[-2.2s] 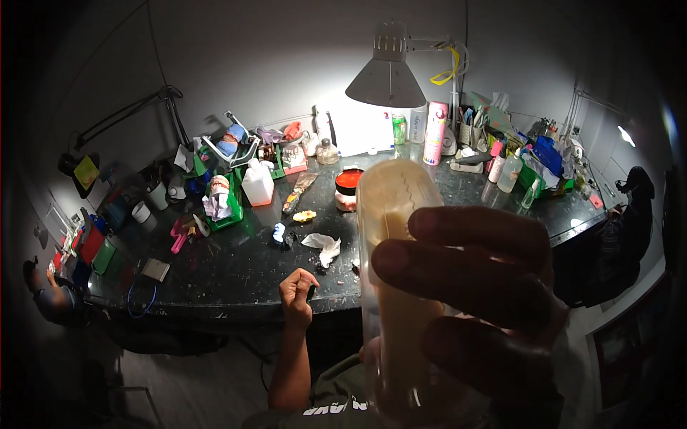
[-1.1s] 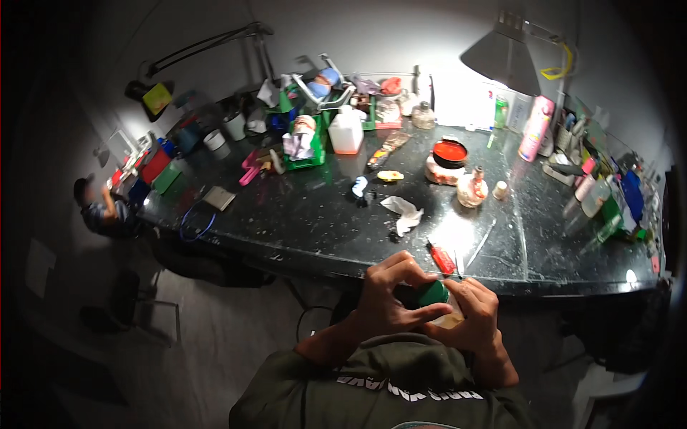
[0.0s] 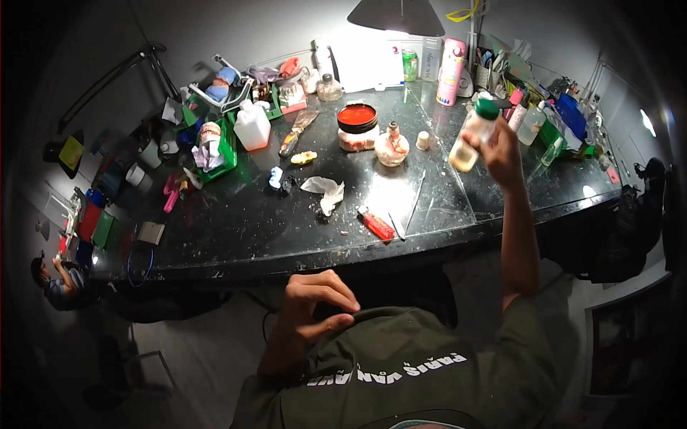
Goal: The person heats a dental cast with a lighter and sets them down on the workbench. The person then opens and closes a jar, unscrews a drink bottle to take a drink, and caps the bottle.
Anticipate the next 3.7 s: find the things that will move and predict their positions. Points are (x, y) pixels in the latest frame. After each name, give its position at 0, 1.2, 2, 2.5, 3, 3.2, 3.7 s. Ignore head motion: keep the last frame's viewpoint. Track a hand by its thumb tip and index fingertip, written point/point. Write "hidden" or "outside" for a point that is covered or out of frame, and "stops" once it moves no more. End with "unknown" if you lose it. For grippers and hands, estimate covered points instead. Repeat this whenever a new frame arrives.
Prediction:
clear plastic drink bottle: (471, 139) (465, 105) (457, 104) (466, 107) (464, 104) (463, 104) (468, 106)
green bottle cap: (486, 108) (474, 86) (468, 86) (492, 94) stops
left hand: (354, 318)/(355, 306) (397, 379)/(402, 371) (298, 220)/(332, 209) (160, 102)/(162, 119) (147, 97)/(171, 105) (243, 155)/(258, 125) (236, 122)/(240, 129)
right hand: (460, 136)/(468, 117) (457, 112)/(473, 104) (449, 118)/(464, 110) (467, 126)/(484, 117) (468, 127)/(481, 118) stops

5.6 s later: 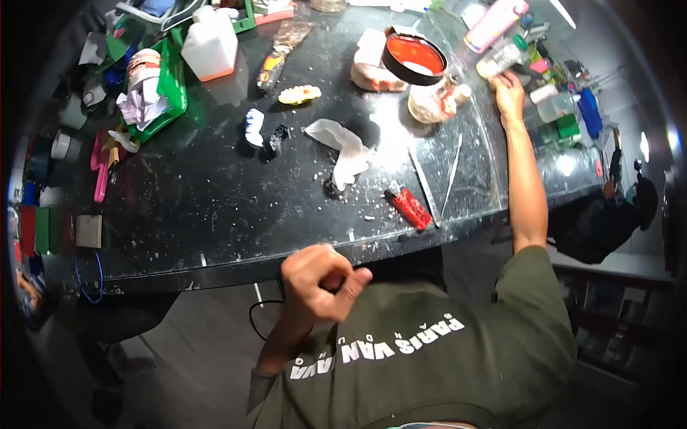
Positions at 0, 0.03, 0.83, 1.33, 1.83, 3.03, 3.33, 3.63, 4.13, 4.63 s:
clear plastic drink bottle: (499, 59) (502, 55) (467, 22) stops
green bottle cap: (520, 43) (522, 38) (484, 5) stops
left hand: (369, 266)/(344, 274) (367, 263)/(341, 273) (354, 244)/(333, 264) (360, 236)/(340, 258) (360, 234)/(342, 256) (358, 239)/(343, 251) (421, 327)/(401, 250) (454, 404)/(500, 370) (355, 262)/(272, 200) (337, 247)/(287, 198)
right hand: (488, 75)/(501, 68) (488, 74)/(502, 68) (452, 34)/(469, 34) (488, 40)/(508, 42) (477, 80)/(476, 68) (479, 150)/(487, 126) (422, 320)/(438, 244) outside (472, 231)/(476, 195) (501, 140)/(501, 126)

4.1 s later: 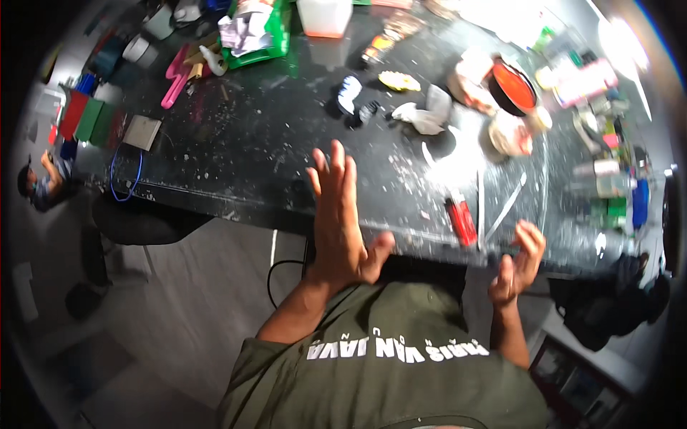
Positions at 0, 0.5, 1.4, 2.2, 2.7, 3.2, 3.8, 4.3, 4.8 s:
pink patterned thermos: (581, 85) (581, 85) (571, 84) (536, 210) (432, 354) (443, 350) (432, 341) (435, 327) (442, 322)
pink thermos lid: (604, 74) (604, 74) (598, 73) (455, 414) (460, 419) outside (454, 416) (459, 404) (455, 410)
left hand: (398, 238)/(345, 155) (385, 219)/(356, 161) (384, 215)/(373, 180) (447, 411)/(485, 399) (455, 371)/(468, 372) (460, 381)/(483, 375) (422, 365)/(472, 362) (455, 348)/(463, 324) (443, 372)/(444, 296)
right hand: (505, 256)/(519, 226) (555, 186)/(559, 174) (573, 74)/(590, 82) (437, 361)/(413, 335) (428, 359)/(425, 338) (418, 359)/(414, 327) (410, 345)/(412, 319) (413, 334)/(432, 301) (414, 330)/(445, 303)

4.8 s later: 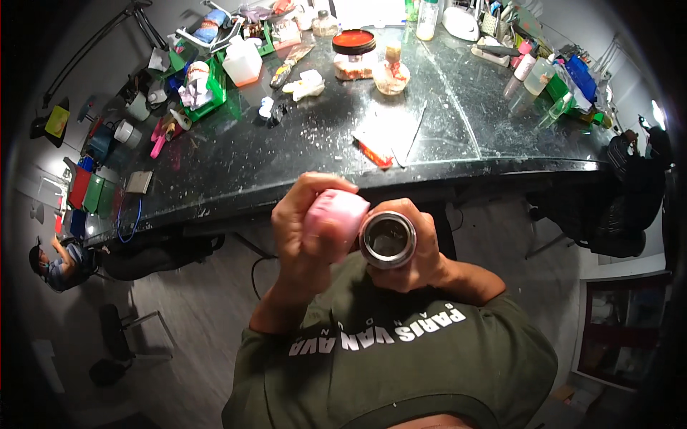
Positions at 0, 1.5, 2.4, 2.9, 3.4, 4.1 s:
pink patterned thermos: (389, 240) (492, 354) outside hidden (513, 307) (430, 217)
pink thermos lid: (334, 222) (265, 173) (271, 168) (277, 170) (284, 173) (412, 200)
left hand: (336, 217)/(347, 187) (236, 153)/(277, 151) (239, 154)/(278, 149) unknown
right hand: (368, 263)/(374, 213) outside unknown

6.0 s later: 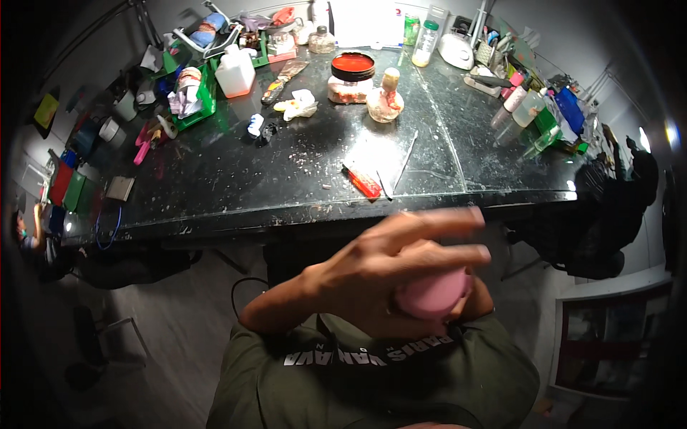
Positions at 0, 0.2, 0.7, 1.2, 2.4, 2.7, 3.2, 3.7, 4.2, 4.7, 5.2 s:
pink patterned thermos: (442, 295) (475, 209) (480, 72) (469, 74) (468, 66) stops
pink thermos lid: (432, 290) (529, 186) (494, 41) (483, 39) stops
left hand: (435, 319)/(463, 274) (361, 242)/(358, 202) (298, 180)/(295, 179) (298, 182)/(293, 176) (332, 188)/(307, 147) unknown
right hand: (449, 312)/(425, 287) (519, 242)/(483, 165) (470, 49)/(478, 46) (461, 44)/(471, 42) (405, 161)/(408, 149) (404, 158)/(406, 149) (404, 158)/(405, 153) (403, 152)/(402, 148) stops

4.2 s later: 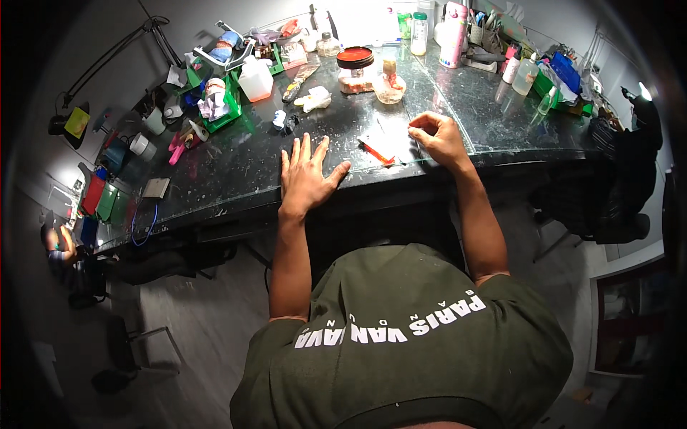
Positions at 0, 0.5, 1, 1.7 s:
left hand: (348, 162)/(324, 135) (349, 161)/(323, 134) (348, 161)/(324, 134) (255, 134)/(236, 90)
right hand: (411, 127)/(411, 124) (412, 126)/(411, 122) (412, 126)/(412, 122) (536, 125)/(520, 88)

